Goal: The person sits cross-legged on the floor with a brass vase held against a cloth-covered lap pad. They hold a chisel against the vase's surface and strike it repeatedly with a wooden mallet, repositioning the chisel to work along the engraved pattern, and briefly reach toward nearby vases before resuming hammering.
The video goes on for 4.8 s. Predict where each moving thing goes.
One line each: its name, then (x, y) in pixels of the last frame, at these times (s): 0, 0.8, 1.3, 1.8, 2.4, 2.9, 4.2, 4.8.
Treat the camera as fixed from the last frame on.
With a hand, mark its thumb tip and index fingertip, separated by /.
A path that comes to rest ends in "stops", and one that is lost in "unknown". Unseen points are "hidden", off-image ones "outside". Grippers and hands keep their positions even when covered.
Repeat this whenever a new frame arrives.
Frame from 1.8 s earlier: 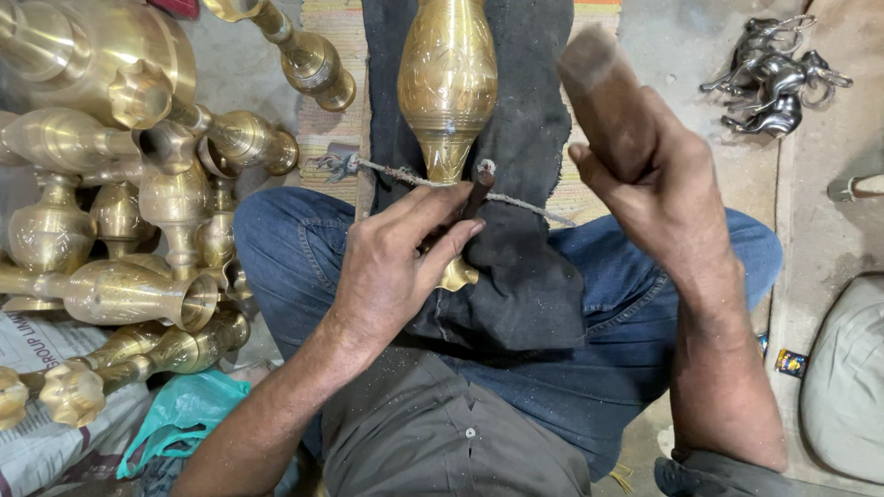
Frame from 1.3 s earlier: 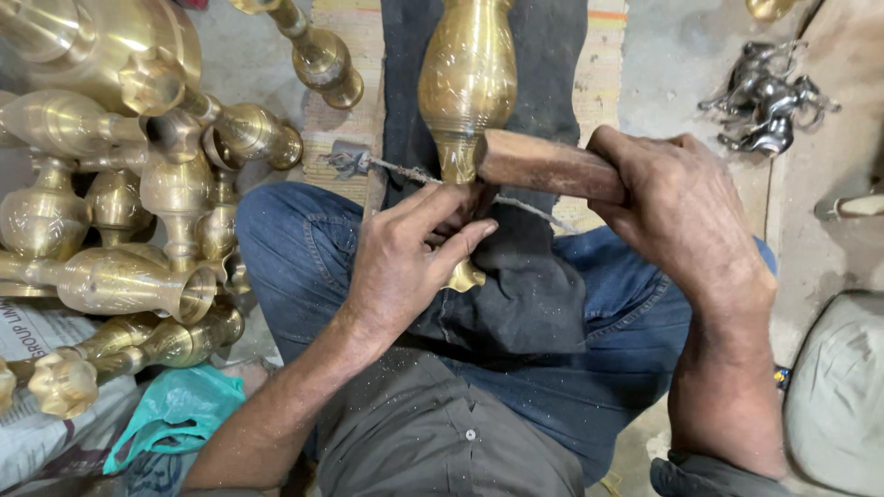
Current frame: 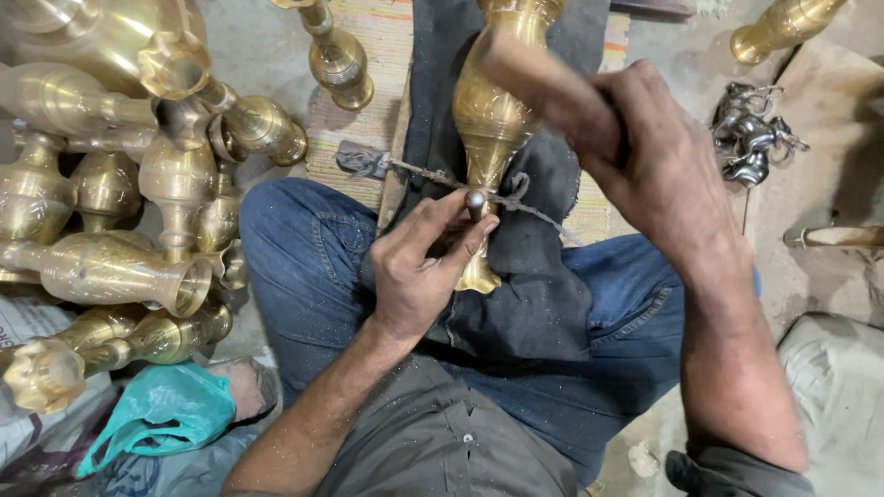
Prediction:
wooden mallet: (569, 104) (598, 156) (576, 162) (588, 179) (584, 164) (579, 157) (538, 146) (570, 163)
left hand: (485, 221)/(468, 189) (480, 228)/(463, 199) (486, 225)/(470, 200) (491, 226)/(474, 202) (488, 223)/(471, 191) (490, 221)/(473, 199) (473, 221)/(457, 204) (494, 233)/(481, 212)
right hand: (573, 147)/(593, 82) (621, 173)/(642, 142) (624, 167)/(641, 142) (628, 172)/(634, 149) (617, 159)/(633, 139) (612, 176)/(625, 137) (593, 137)/(604, 117) (606, 167)/(605, 126)

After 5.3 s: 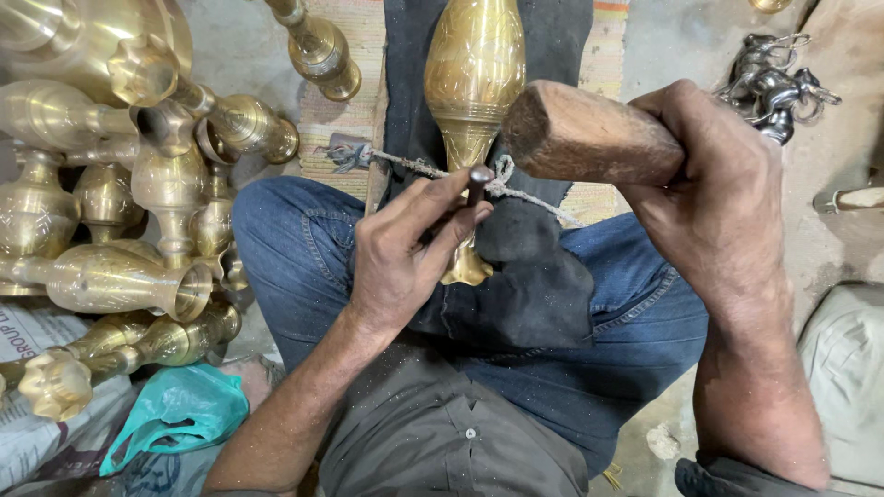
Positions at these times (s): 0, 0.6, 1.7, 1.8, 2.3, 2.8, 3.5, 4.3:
wooden mallet: (608, 138) (592, 136) (608, 92) (569, 137) (583, 122) (574, 108) (571, 148) (568, 150)
metal chisel: (475, 192) (440, 185) (477, 180) (476, 181) (474, 180) (474, 181) (469, 194) (461, 195)
left hand: (481, 214)/(473, 167) (465, 210)/(452, 168) (477, 214)/(477, 170) (481, 211)/(479, 170) (475, 213)/(477, 170) (472, 213)/(480, 172) (472, 213)/(477, 179) (470, 212)/(471, 175)
right hand: (607, 151)/(639, 120) (613, 149)/(630, 114) (582, 136)/(626, 120) (599, 152)/(618, 129) (596, 140)/(618, 107) (586, 141)/(611, 122) (614, 150)/(622, 126) (607, 151)/(622, 133)

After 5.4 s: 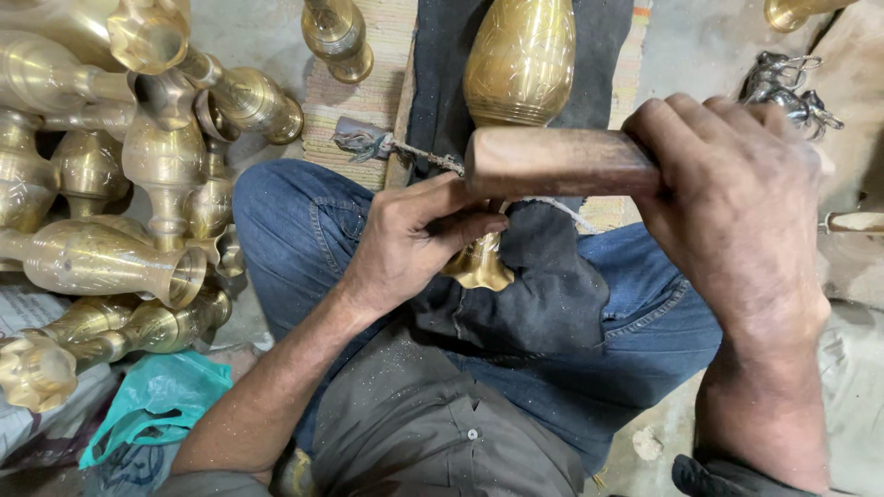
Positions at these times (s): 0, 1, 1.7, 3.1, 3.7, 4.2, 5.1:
wooden mallet: (594, 163) (606, 44) (613, 141) (617, 178) (614, 184) (691, 177) (714, 157)
metal chisel: (493, 206) (468, 176) (536, 197) (528, 204) (522, 210) (526, 211) (546, 210)
left hand: (495, 230)/(502, 193) (476, 207)/(475, 153) (518, 230)/(525, 193) (512, 238)/(539, 189) (507, 239)/(540, 194) (507, 238)/(540, 193) (526, 245)/(544, 199)
right hand: (637, 164)/(654, 148) (538, 93)/outside (613, 163)/(639, 117) (630, 176)/(649, 162) (626, 164)/(652, 171) (641, 157)/(682, 158) (630, 174)/(640, 189)

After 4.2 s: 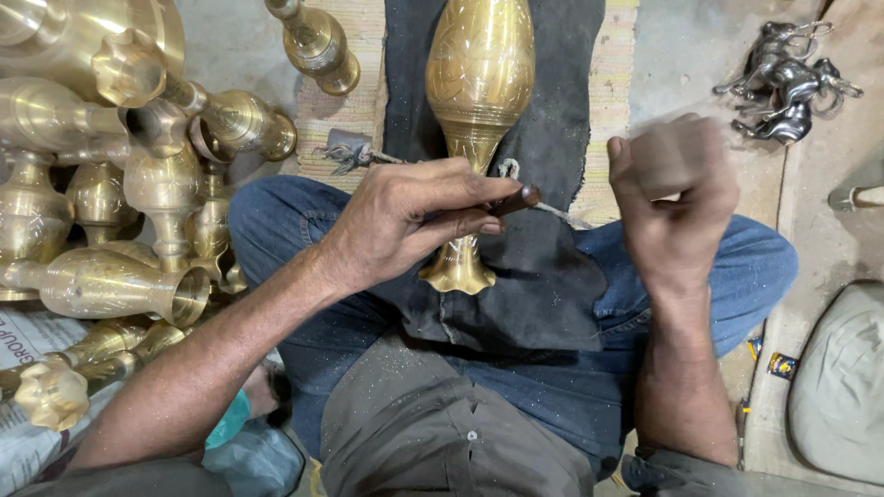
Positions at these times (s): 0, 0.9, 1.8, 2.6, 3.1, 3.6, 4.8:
wooden mallet: (670, 159) (703, 136) (634, 149) (602, 160) (617, 170) (538, 7) (587, 158)
metal chisel: (508, 204) (528, 203) (480, 184) (504, 199) (506, 201) (407, 172) (511, 191)
left hand: (493, 233)/(520, 186) (510, 237)/(526, 192) (472, 217)/(480, 171) (487, 229)/(509, 187) (489, 230)/(505, 187) (420, 187)/(414, 147) (507, 229)/(503, 180)
right hand: (620, 143)/(660, 141) (620, 161)/(633, 175) (633, 160)/(655, 152) (622, 186)/(648, 157) (628, 178)/(650, 157) (499, 97)/outside (594, 194)/(602, 131)

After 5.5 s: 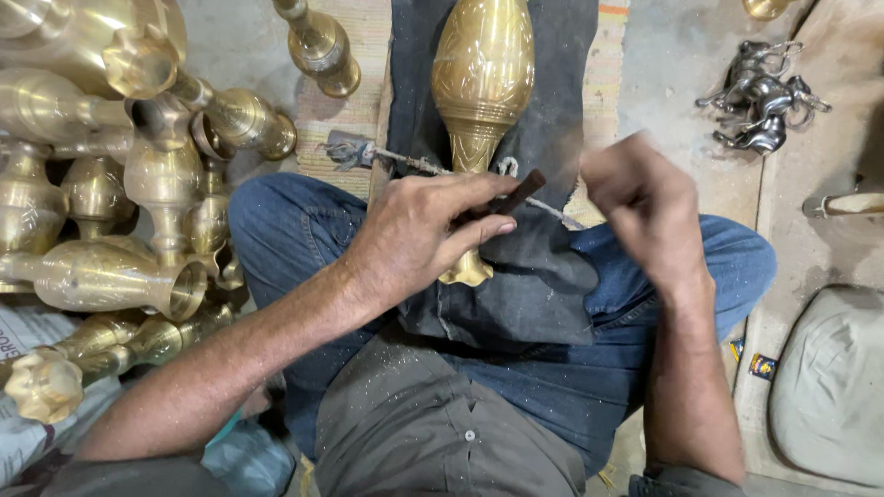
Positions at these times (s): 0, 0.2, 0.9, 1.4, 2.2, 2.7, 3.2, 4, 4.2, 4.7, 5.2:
wooden mallet: (601, 168) (587, 173) (597, 169) (643, 132) (612, 152) (660, 112) (580, 160) (627, 120) (614, 118) (642, 77) (611, 106)
metal chisel: (514, 197) (513, 197) (514, 194) (509, 196) (506, 194) (499, 193) (495, 193) (490, 187) (489, 187) (487, 186) (483, 183)
left hand: (512, 231)/(510, 187) (509, 231)/(507, 187) (505, 232)/(508, 186) (504, 229)/(508, 183) (497, 229)/(503, 187) (495, 226)/(499, 185) (487, 228)/(494, 184) (487, 224)/(500, 175) (483, 225)/(491, 179) stops
right hand: (593, 180)/(616, 171) (590, 181)/(616, 169) (591, 186)/(613, 163) (596, 178)/(628, 165) (600, 182)/(622, 155) (599, 169)/(629, 155) (596, 170)/(629, 155) (604, 157)/(631, 142) (600, 162)/(623, 145) (590, 158)/(622, 127) (583, 157)/(610, 124)

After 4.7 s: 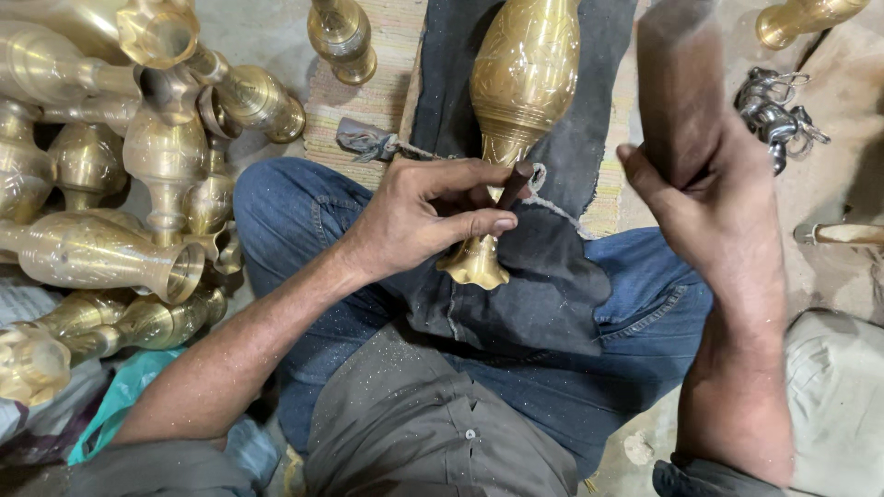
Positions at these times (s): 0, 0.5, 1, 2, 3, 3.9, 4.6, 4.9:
wooden mallet: (681, 97) (645, 122) (591, 154) (598, 153) (644, 84) (613, 24) (612, 58) (607, 134)
metal chisel: (511, 191) (507, 187) (501, 192) (494, 189) (489, 178) (416, 161) (504, 201) (509, 192)
left hand: (502, 223)/(511, 178) (501, 226)/(513, 179) (498, 225)/(505, 185) (497, 220)/(510, 181) (488, 211)/(506, 170) (430, 174)/(426, 140) (505, 220)/(499, 170) (513, 218)/(503, 170)
right hand: (619, 172)/(655, 143) (610, 169)/(641, 139) (616, 172)/(638, 143) (614, 174)/(639, 139) (625, 133)/(651, 102) (538, 99)/outside (566, 121)/(619, 10) (623, 172)/(636, 113)

